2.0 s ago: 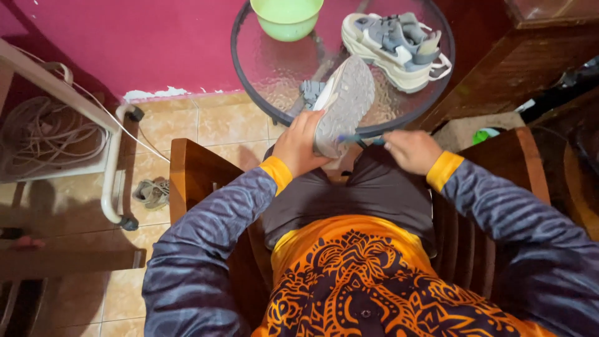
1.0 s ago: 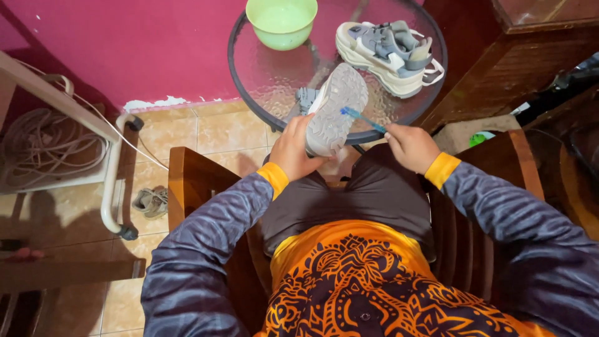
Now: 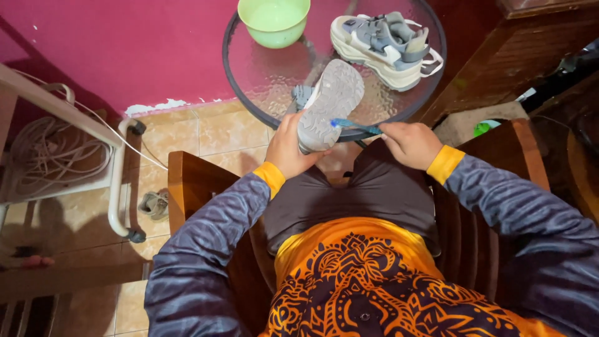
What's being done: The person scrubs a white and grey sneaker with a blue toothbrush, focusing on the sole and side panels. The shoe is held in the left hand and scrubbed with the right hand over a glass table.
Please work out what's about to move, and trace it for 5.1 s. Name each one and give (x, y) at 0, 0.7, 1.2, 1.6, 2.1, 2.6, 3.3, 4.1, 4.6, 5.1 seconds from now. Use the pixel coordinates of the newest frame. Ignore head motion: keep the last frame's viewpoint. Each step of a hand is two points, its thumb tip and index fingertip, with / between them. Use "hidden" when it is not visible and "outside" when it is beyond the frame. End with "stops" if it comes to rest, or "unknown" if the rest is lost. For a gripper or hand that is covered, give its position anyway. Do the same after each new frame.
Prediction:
blue toothbrush: (358, 126) (356, 135) (360, 124) (353, 139) (357, 134) (363, 124) (370, 118) (371, 119) (357, 127) (366, 113)
right hand: (384, 137)/(378, 131) (384, 144)/(379, 137) (387, 136)/(380, 129) (381, 145)/(373, 138) (386, 142)/(377, 133) (392, 134)/(385, 126) (396, 130)/(393, 126) (394, 131)/(398, 129) (381, 140)/(379, 135) (390, 130)/(384, 123)

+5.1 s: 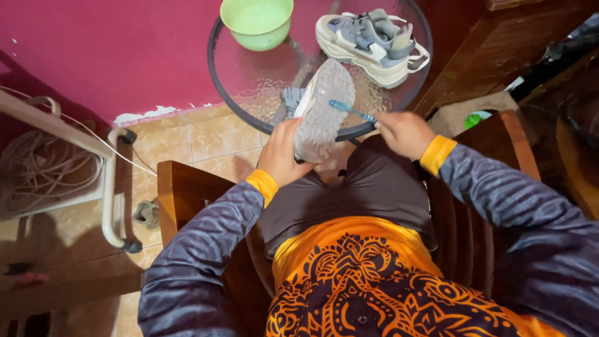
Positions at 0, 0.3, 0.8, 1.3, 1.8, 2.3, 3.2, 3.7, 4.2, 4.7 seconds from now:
blue toothbrush: (355, 111) (350, 119) (356, 106) (357, 106) (357, 107) (358, 105) (352, 116) (352, 115) (353, 107) (358, 100)

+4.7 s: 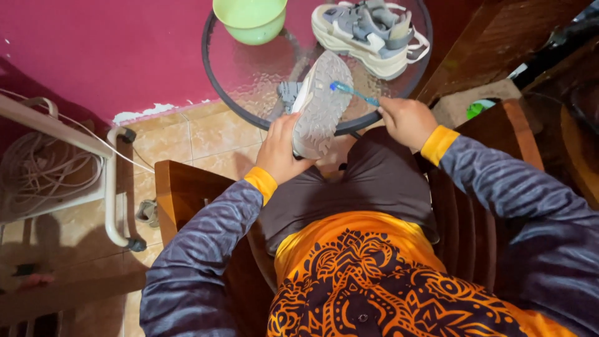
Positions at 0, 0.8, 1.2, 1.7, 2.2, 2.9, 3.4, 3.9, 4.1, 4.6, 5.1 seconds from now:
blue toothbrush: (356, 94) (357, 95) (351, 108) (359, 96) (355, 103) (358, 98) (348, 121) (356, 101) (356, 98) (351, 103) (351, 105)
right hand: (383, 113)/(378, 106) (385, 113)/(380, 109) (382, 124)/(373, 114) (386, 116)/(380, 108) (383, 118)/(377, 109) (385, 115)/(380, 107) (374, 132)/(368, 125) (382, 116)/(377, 109) (383, 116)/(378, 110) (377, 118)/(369, 108) (377, 121)/(370, 112)

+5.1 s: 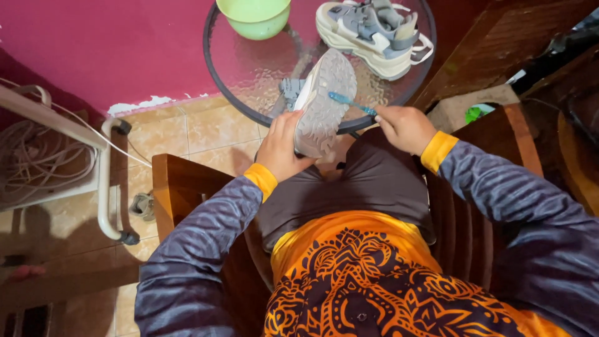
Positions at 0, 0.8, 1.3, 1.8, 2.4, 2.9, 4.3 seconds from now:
blue toothbrush: (354, 104) (352, 109) (360, 97) (360, 96) (364, 105) (362, 109) (366, 94)
right hand: (380, 121)/(372, 111) (382, 123)/(372, 114) (386, 116)/(380, 108) (387, 114)/(379, 106) (389, 114)/(386, 108) (384, 118)/(391, 119) (388, 107)/(397, 110)

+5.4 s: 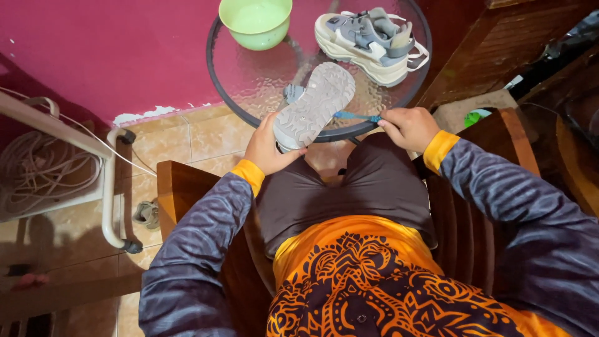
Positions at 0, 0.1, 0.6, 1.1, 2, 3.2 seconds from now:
blue toothbrush: (358, 117) (361, 111) (365, 102) (368, 99) (365, 114) (371, 93)
right hand: (381, 123)/(383, 121) (382, 120)/(386, 119) (386, 114)/(391, 116) (389, 111)/(392, 112) (388, 122)/(394, 124) (391, 111)/(399, 113)

